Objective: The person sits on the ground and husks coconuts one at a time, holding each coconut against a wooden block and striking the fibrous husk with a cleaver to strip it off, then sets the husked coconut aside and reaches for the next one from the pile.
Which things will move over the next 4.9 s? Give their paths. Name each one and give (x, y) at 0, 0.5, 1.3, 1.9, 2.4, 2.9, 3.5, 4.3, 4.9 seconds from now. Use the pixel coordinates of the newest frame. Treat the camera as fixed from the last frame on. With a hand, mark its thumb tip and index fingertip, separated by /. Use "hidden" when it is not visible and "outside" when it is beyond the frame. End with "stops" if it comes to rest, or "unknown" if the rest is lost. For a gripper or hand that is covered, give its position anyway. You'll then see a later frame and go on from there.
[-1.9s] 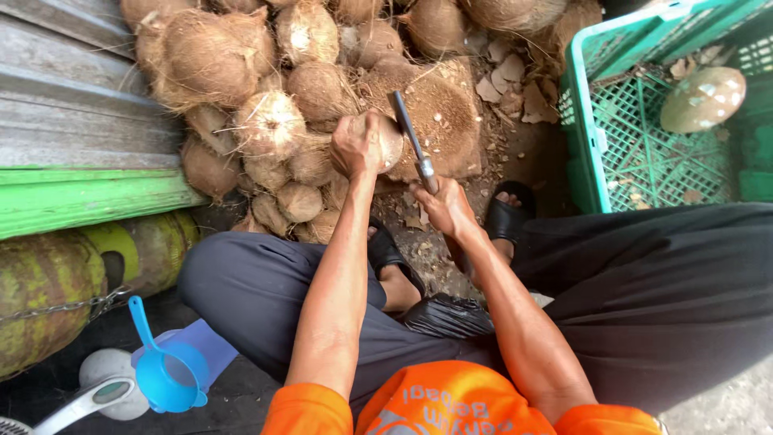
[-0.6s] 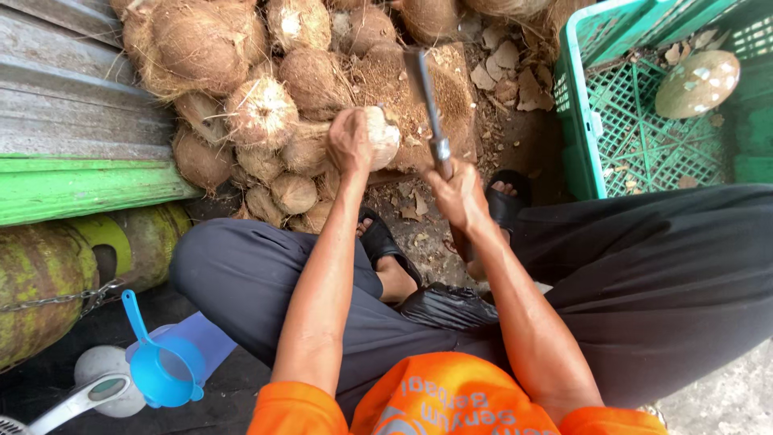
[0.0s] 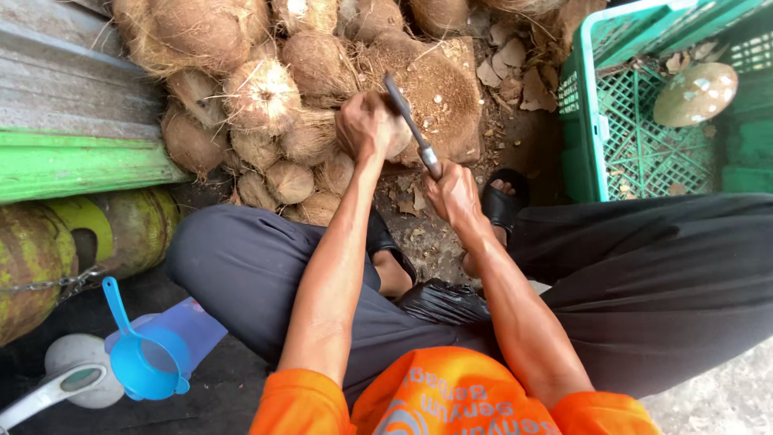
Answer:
cleaver with wooden handle: (425, 152) (429, 147) (422, 153) (419, 142) (410, 155) (427, 147) (420, 152) (452, 129) (410, 149)
small pale shelled coconut: (379, 126) (372, 124) (373, 132) (373, 123) (374, 125) (372, 123) (372, 126) (358, 122) (360, 119)
left hand: (370, 94)/(375, 106) (366, 85)/(368, 92) (368, 94)/(368, 104) (359, 94)/(367, 104) (360, 99)/(370, 119) (357, 90)/(366, 97) (364, 92)/(373, 101) (370, 116)/(348, 103) (353, 89)/(348, 92)
right hand: (425, 169)/(432, 184) (422, 172)/(434, 178) (415, 171)/(429, 175) (417, 174)/(423, 184) (414, 179)/(421, 187) (415, 173)/(426, 189) (417, 173)/(426, 188) (435, 150)/(438, 162) (401, 172)/(417, 185)

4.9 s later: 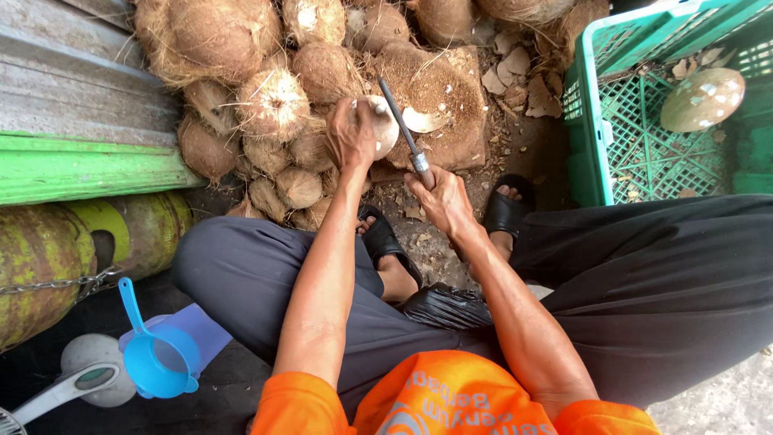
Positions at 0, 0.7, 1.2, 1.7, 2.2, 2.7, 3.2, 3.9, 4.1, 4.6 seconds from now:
cleaver with wooden handle: (417, 156) (418, 162) (454, 135) (426, 149) (425, 155) (434, 153) (417, 156) (415, 165) (413, 166) (421, 177)
small pale shelled coconut: (368, 127) (366, 129) (375, 134) (378, 132) (380, 132) (367, 136) (347, 146) (658, 178) (602, 180) (640, 193)
curved coconut shell piece: (423, 120) (423, 120) (452, 98) stops
left hand: (361, 99)/(357, 101) (355, 99)/(354, 109) (383, 118)/(360, 104) (376, 109)/(367, 113) (380, 113)/(366, 113) (369, 127)/(352, 106) (350, 126)/(333, 118) (649, 211)/(697, 153) (626, 201)/(655, 175) (450, 117)/(449, 96)
right hand: (407, 178)/(423, 192) (412, 188)/(417, 192) (438, 164)/(446, 170) (421, 179)/(426, 183) (426, 179)/(426, 185) (425, 175)/(435, 189) (407, 176)/(414, 185) (398, 179)/(409, 197) (395, 180)/(407, 198) (397, 184)/(399, 198)

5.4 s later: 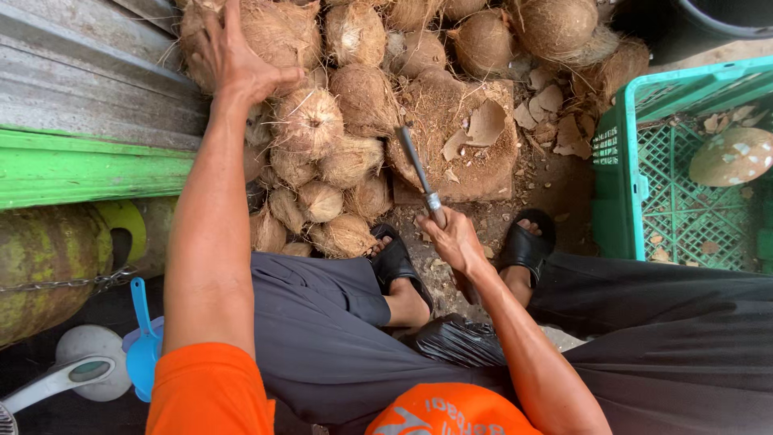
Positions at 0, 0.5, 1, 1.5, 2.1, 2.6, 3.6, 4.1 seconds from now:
cleaver with wooden handle: (430, 196) (527, 164) (563, 136) (505, 158) (479, 176) (475, 169) (484, 169) (509, 159)
large brown hairy coconut: (254, 42) (291, 23) (415, 142) (417, 141) (425, 142) (422, 136) (427, 140) (431, 139)
left hand: (297, 74)/outside (321, 38)/outside (408, 126)/(384, 101) (405, 102)/(397, 97) (414, 108)/(397, 100) (443, 165)/(434, 93) (401, 104)/(387, 116) (409, 104)/(391, 113)
right hand: (422, 218)/(435, 231) (500, 181)/(504, 197) (520, 172)/(525, 164) (478, 190)/(486, 211) (463, 194)/(466, 208) (460, 192)/(470, 208) (464, 190)/(471, 210) (478, 189)/(481, 209)

